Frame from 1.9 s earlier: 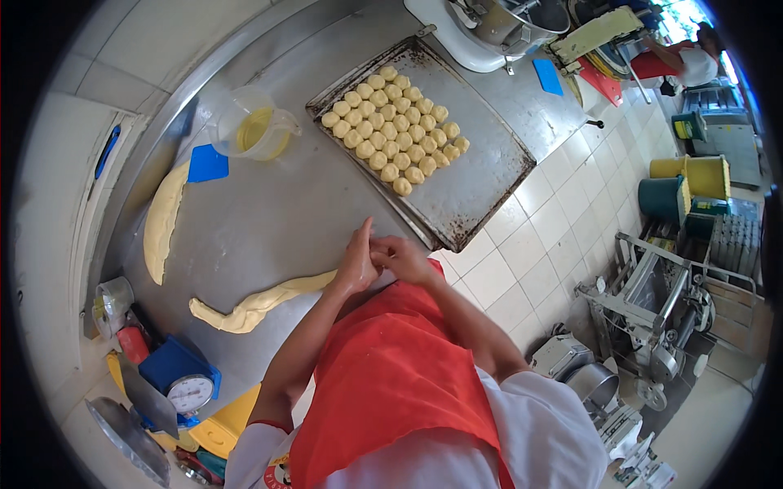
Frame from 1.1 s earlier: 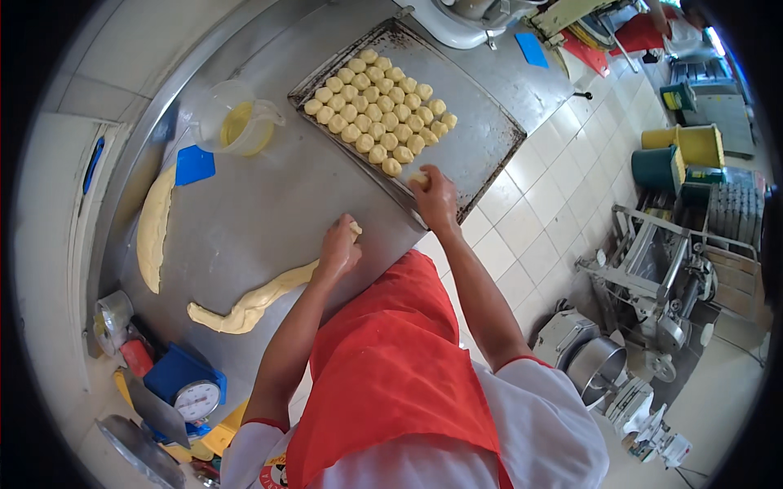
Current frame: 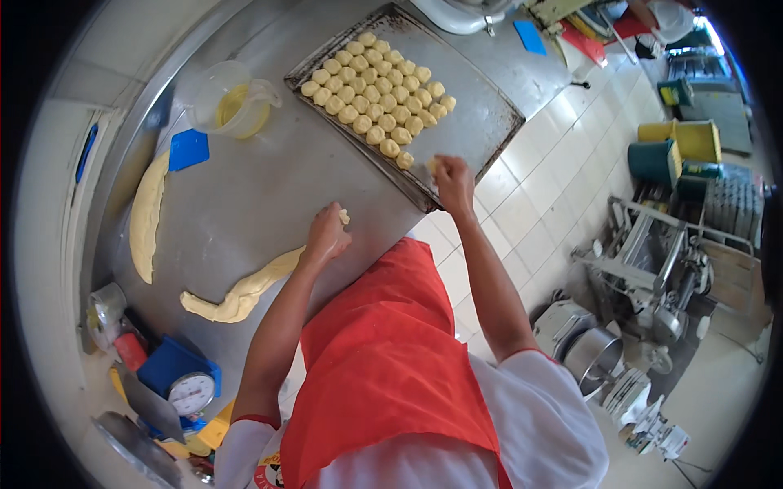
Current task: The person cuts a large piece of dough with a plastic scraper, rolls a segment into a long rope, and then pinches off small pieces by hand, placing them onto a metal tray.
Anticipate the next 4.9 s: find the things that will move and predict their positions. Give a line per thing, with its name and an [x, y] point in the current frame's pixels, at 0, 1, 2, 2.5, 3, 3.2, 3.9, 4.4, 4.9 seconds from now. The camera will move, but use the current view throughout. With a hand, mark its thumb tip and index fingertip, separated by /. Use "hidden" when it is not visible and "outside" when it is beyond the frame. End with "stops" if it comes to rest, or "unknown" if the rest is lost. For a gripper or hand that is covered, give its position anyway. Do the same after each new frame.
small dough ball: [434, 165] [414, 149] stops
small dough ball: hidden [363, 261] [425, 139] stops
small dough ball: hidden hidden hidden [448, 167] [435, 132] stops
small dough ball: hidden hidden hidden hidden hidden [313, 229] [459, 136] [442, 126] [442, 126]
left hand: [344, 229]/[340, 213] [338, 222]/[335, 227] [341, 236]/[338, 233] [328, 235]/[319, 216] [322, 245]/[311, 209] [327, 238]/[319, 222] [306, 243]/[307, 221] [309, 245]/[299, 211] [316, 241]/[314, 240]
right hand: [429, 167]/[430, 164] [359, 239]/[361, 242] [333, 215]/[333, 211] [438, 169]/[434, 163] [347, 212]/[348, 198] [316, 221]/[314, 216] [458, 135]/[460, 134] [323, 222]/[320, 213] [312, 220]/[324, 222]

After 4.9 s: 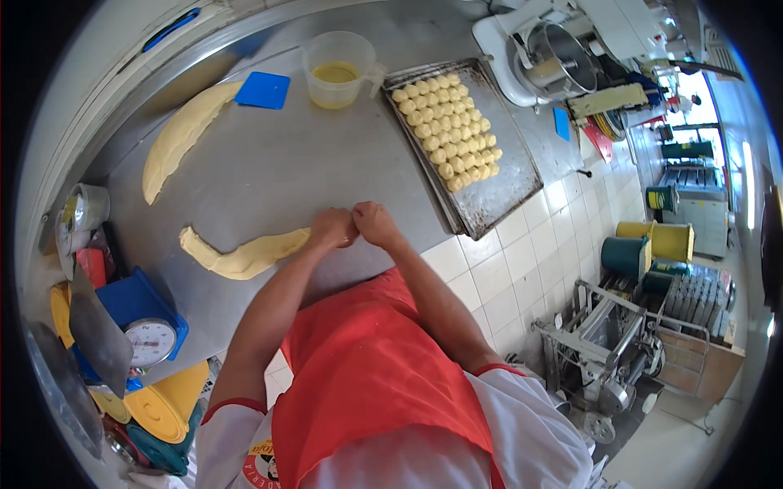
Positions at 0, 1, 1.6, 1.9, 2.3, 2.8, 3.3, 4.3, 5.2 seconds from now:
long dough rope: [262, 252] [254, 257] [254, 256] [250, 262] [250, 261] [249, 262] [250, 262] [279, 258] [285, 213]
small dough ball: hidden [334, 220] [446, 221] [452, 194] stops
small dough ball: hidden hidden hidden hidden [326, 226] [350, 279] [459, 189] [467, 192] [467, 192]
left hand: [344, 230]/[339, 230] [334, 235]/[332, 205] [328, 224]/[323, 212] [312, 238]/[318, 210] [323, 235]/[322, 207] [324, 228]/[316, 227] [316, 249]/[308, 219] [333, 270]/[316, 245] [330, 181]/[302, 159]
right hand: [353, 208]/[359, 215] [331, 223]/[328, 220] [444, 216]/[441, 214] [440, 198]/[457, 196] [323, 225]/[320, 215] [344, 261]/[347, 267] [459, 186]/[472, 188] [330, 264]/[325, 238] [354, 190]/[368, 163]

